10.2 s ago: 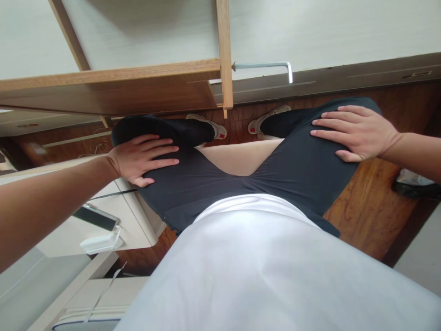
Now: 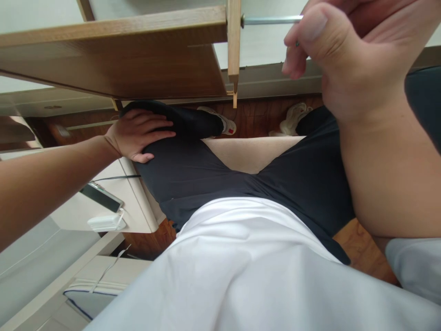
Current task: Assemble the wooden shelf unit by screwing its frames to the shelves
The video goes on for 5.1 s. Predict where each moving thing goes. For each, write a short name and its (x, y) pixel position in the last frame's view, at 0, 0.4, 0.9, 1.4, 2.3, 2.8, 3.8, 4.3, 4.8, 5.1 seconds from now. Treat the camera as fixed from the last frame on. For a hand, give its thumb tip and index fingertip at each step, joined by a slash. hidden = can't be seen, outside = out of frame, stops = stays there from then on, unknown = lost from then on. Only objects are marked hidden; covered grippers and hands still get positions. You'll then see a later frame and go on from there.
right hand: (301, 18)/(300, 32) (300, 18)/(283, 46) (295, 7)/(284, 70) (296, 8)/(305, 62) (301, 7)/(290, 9) (298, 55)/(292, 6) (302, 51)/(288, 3) (305, 30)/(291, 4) outside/(287, 4) outside/(290, 1)

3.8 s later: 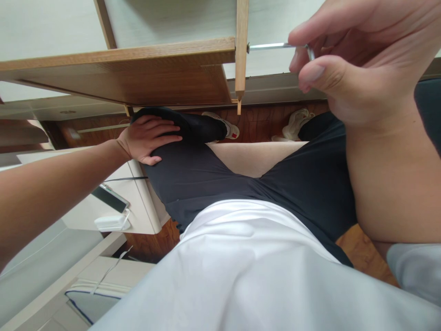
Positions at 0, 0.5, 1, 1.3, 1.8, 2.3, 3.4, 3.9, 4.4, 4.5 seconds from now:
right hand: (302, 70)/(289, 32) (304, 53)/(291, 33) (318, 26)/(288, 33) (320, 16)/(290, 31) (322, 1)/(291, 31) (311, 2)/(288, 42) (314, 19)/outside (295, 52)/(298, 16) (300, 49)/(302, 10) (303, 48)/(305, 6)

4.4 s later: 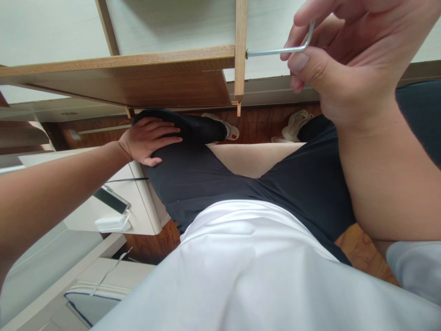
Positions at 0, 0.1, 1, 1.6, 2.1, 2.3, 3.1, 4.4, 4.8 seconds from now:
silver L-shaped hex key: (280, 52) (280, 52) (279, 49) (279, 50) (278, 48) (278, 48) (274, 53) (264, 56) (272, 51)
right hand: (297, 55)/(298, 19) (299, 54)/(300, 15) (317, 51)/(286, 29) (290, 73)/(285, 45) (291, 63)/(289, 52) (285, 59)/(285, 61) (289, 49)/(291, 88) (284, 56)/(268, 51) (294, 70)/(291, 42)

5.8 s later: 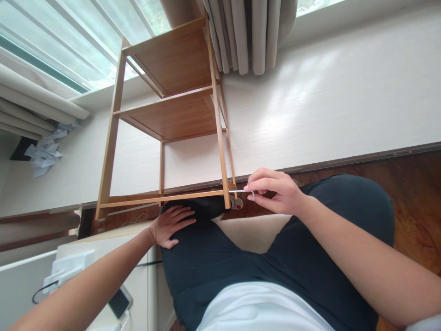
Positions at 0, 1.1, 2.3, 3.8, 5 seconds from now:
silver L-shaped hex key: (243, 191) (240, 190) (241, 190) (241, 190) (249, 184)
right hand: (252, 198)/(245, 194) (251, 199)/(245, 193) (248, 194)/(251, 194) (247, 194)/(249, 193) (250, 177)/(252, 183)

